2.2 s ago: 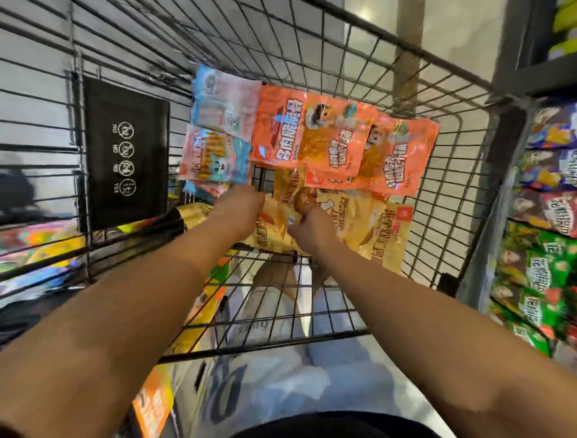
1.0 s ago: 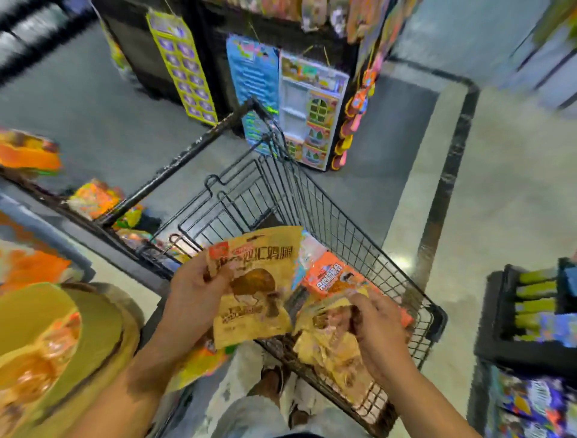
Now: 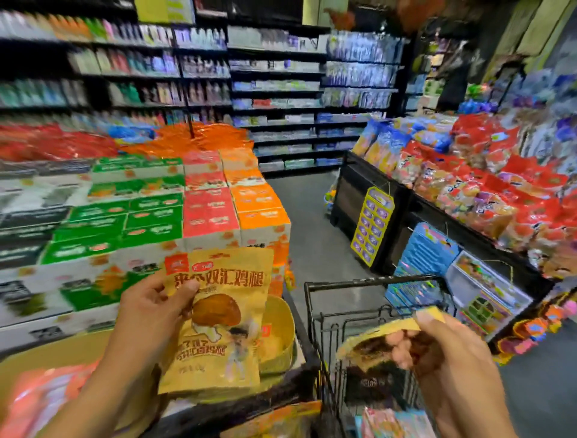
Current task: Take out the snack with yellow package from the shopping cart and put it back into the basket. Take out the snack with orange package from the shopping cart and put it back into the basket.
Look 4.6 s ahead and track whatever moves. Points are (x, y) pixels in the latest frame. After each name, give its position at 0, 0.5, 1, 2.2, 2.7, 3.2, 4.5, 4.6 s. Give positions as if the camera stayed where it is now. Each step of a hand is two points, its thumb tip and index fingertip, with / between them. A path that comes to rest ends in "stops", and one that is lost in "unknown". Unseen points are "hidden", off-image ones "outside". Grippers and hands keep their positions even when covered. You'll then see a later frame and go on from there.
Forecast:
yellow chicken-leg snack packet: (216, 318) (216, 334) (207, 339) (207, 339) hidden hidden hidden hidden
yellow chicken-leg snack packet: (386, 343) (284, 304) (246, 301) (225, 325) (220, 323) (218, 340) stops
left hand: (196, 280)/(198, 271) (241, 297)/(248, 294) (220, 302)/(228, 286) (213, 340)/(226, 317) unknown
right hand: (414, 313)/(410, 332) (311, 273)/(301, 292) (255, 264)/(247, 279) (219, 344)/(230, 306) (241, 334)/(255, 302) outside/(442, 433) outside outside

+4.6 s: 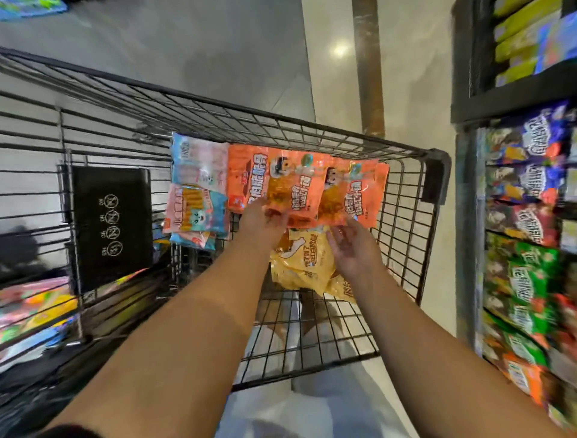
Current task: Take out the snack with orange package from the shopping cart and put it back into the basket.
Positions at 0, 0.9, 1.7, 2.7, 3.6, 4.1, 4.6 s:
orange snack packet: (278, 182) (264, 173) hidden outside outside outside outside
orange snack packet: (350, 191) (370, 218) hidden hidden outside hidden hidden
left hand: (269, 201)/(275, 200) (265, 225)/(266, 228) unknown
right hand: (341, 219)/(338, 218) (376, 231)/(374, 220) unknown

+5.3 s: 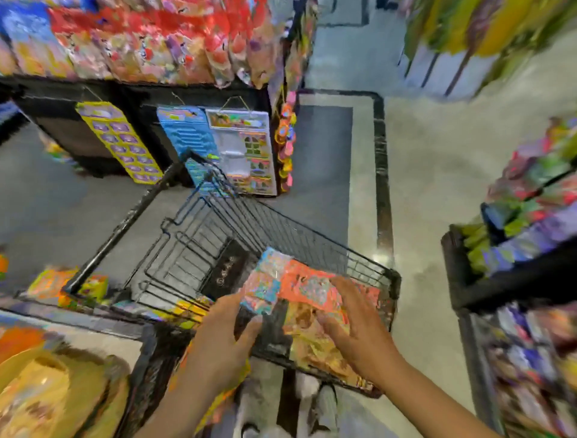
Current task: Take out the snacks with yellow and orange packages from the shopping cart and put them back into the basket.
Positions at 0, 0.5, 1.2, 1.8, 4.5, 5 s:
orange snack packet: (361, 298) (361, 298) (352, 296) (346, 293) outside outside
left hand: (257, 316)/(252, 292) (300, 297)/(294, 302) (298, 319)/(299, 323) (295, 314)/(296, 314) unknown
right hand: (318, 316)/(325, 279) (341, 305)/(353, 295) (347, 306)/(344, 311) (351, 299)/(349, 300) outside outside

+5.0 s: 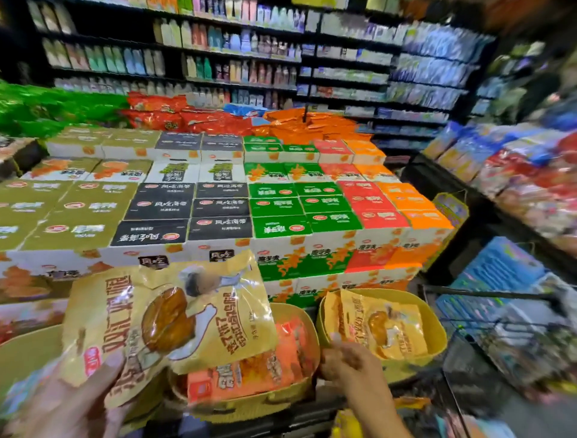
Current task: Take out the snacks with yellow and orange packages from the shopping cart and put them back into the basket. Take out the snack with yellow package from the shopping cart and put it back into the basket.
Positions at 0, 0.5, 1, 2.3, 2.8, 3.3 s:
yellow chicken-leg snack packet: hidden (358, 306) (364, 318) (442, 327) hidden hidden
right hand: (327, 356)/(328, 349) (440, 339)/(458, 322) (435, 344)/(450, 319) outside outside outside

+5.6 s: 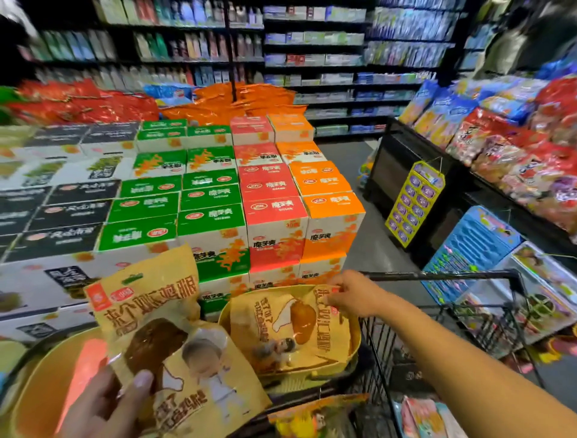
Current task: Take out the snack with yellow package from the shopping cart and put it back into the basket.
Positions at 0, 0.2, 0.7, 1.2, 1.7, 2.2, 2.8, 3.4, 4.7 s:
yellow chicken-leg snack packet: (171, 352) (189, 352) (305, 318) (326, 339) (354, 329) stops
yellow chicken-leg snack packet: (290, 327) (289, 330) (335, 349) hidden hidden hidden hidden hidden hidden
left hand: (152, 370)/(148, 352) (169, 362)/(164, 346) (298, 300)/(300, 288) (327, 310)/(322, 315) (432, 358)/(427, 330) outside outside outside unknown
right hand: (322, 299)/(325, 306) (315, 304)/(322, 303) (381, 329)/(382, 302) outside/(461, 421) outside outside outside outside unknown

